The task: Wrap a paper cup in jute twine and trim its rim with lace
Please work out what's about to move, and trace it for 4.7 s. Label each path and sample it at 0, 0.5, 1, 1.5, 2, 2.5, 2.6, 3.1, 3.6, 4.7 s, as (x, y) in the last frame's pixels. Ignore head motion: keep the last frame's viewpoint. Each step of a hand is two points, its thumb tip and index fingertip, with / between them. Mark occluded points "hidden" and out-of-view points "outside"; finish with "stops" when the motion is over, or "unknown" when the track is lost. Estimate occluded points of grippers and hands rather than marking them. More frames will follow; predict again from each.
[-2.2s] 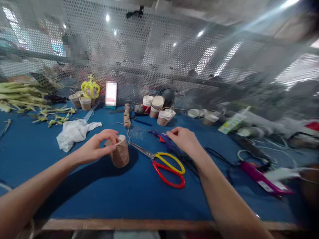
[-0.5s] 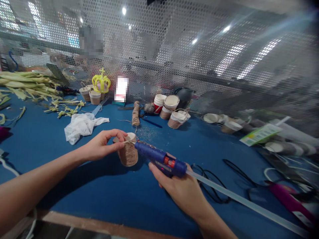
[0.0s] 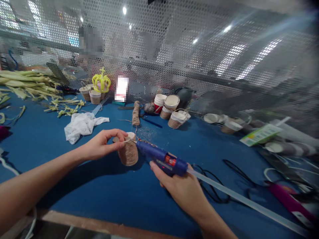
blue hot glue gun: (164, 160) (162, 162) (166, 159) (162, 161) (167, 157) (168, 155) (167, 154) (168, 156) stops
right hand: (152, 172)/(151, 166) (151, 173)/(146, 169) (157, 171)/(148, 168) (155, 172)/(145, 169) (168, 168)/(150, 162) (159, 163)/(154, 170) (159, 161)/(155, 170) (158, 161)/(156, 171) (158, 161)/(155, 172) (157, 165)/(152, 173)

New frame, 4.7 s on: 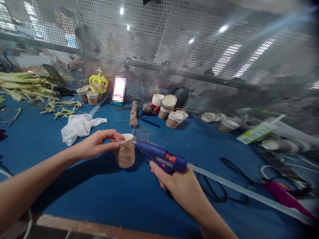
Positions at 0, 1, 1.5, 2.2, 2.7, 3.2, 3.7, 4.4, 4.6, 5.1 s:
blue hot glue gun: (164, 158) (161, 161) (165, 156) (164, 153) (163, 158) (158, 161) (163, 158) (169, 143) (175, 136) (166, 140)
right hand: (154, 165)/(150, 173) (152, 171)/(144, 168) (155, 165)/(152, 171) (155, 160)/(153, 169) (154, 169)/(146, 169) (156, 175)/(141, 171) (154, 167)/(147, 171) (158, 148)/(158, 154) (164, 140)/(167, 144) (156, 143)/(159, 143)

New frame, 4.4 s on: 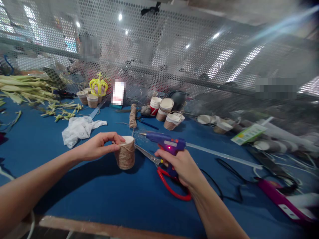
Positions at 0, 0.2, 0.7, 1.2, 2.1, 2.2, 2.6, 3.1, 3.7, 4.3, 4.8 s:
twine-wrapped paper cup: (125, 153) (124, 154) (122, 155) (123, 160) (125, 160) (125, 160) (123, 160) (119, 159) (122, 156) (122, 146) (121, 151)
blue hot glue gun: (167, 143) (172, 137) (164, 141) (169, 143) stops
left hand: (122, 145)/(117, 149) (120, 144)/(116, 148) (120, 145)/(115, 150) (123, 151)/(119, 155) (120, 153)/(118, 157) (120, 153)/(117, 157) (117, 150)/(118, 151) (124, 154)/(125, 150) (122, 142)/(117, 144) (119, 138)/(114, 139) (119, 150)/(118, 154)
right hand: (157, 149)/(157, 154) (162, 141)/(165, 145) (155, 144)/(158, 144) (137, 154)/(138, 160) (141, 150)/(138, 152) (140, 149)/(136, 148) (137, 148)/(133, 149) (131, 150)/(128, 151) (143, 145)/(140, 147) (135, 183)/(129, 188) (178, 137)/(178, 139)

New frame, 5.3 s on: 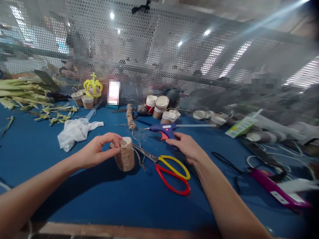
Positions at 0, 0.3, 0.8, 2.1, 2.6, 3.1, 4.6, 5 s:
blue hot glue gun: (165, 131) (163, 139) (153, 154) (156, 155) (157, 152) (158, 150) (158, 152) (155, 155)
right hand: (165, 139)/(164, 137) (153, 146)/(150, 150) (146, 164)/(142, 169) (148, 165)/(141, 164) (157, 165)/(143, 160) (156, 163)/(143, 158) (161, 162)/(145, 158) (157, 164)/(141, 162)

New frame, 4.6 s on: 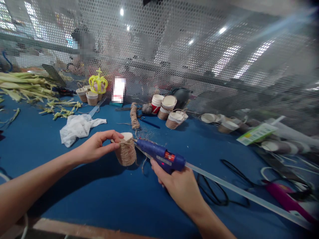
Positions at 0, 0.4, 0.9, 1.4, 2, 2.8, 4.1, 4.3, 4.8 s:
twine-wrapped paper cup: (126, 150) (126, 150) (125, 150) (126, 150) (126, 150) (125, 151) (123, 160) (124, 161) (126, 165)
blue hot glue gun: (162, 156) (160, 159) (163, 154) (163, 155) (162, 158) (164, 152) (175, 145) stops
left hand: (119, 143)/(117, 146) (119, 143)/(117, 147) (119, 143)/(116, 146) (119, 143)/(117, 147) (119, 143)/(117, 147) (120, 143)/(116, 146) (119, 151)/(116, 154) (120, 152)/(117, 155) (121, 155)/(117, 158)
right hand: (165, 167)/(147, 161) (160, 169)/(143, 164) (162, 165)/(146, 159) (155, 164)/(147, 165) (158, 167)/(145, 165) (156, 159)/(152, 166) (139, 151)/(138, 154) (142, 150)/(140, 154) (142, 149)/(141, 153)

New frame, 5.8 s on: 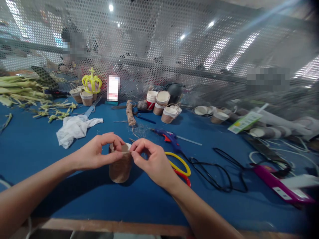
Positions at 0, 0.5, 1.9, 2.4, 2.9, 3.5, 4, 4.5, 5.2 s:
twine-wrapped paper cup: (120, 164) (119, 165) (124, 161) (124, 162) (126, 155) (123, 155) (123, 153) (123, 149) (123, 149)
blue hot glue gun: (169, 137) (169, 137) (169, 137) (169, 137) (169, 137) (169, 134) (169, 146) (161, 158) (159, 159)
left hand: (122, 154)/(119, 154) (124, 158)/(121, 162) (124, 155)/(120, 159) (124, 156)/(119, 161) (120, 146)/(118, 150) (117, 145)/(115, 149) stops
right hand: (134, 152)/(139, 157) (132, 157)/(136, 163) (130, 156)/(128, 154) (129, 157)/(128, 159) (166, 137)/(166, 133) (169, 138)/(170, 138) (153, 153)/(151, 160) (148, 166)/(148, 170) (150, 164)/(147, 162)

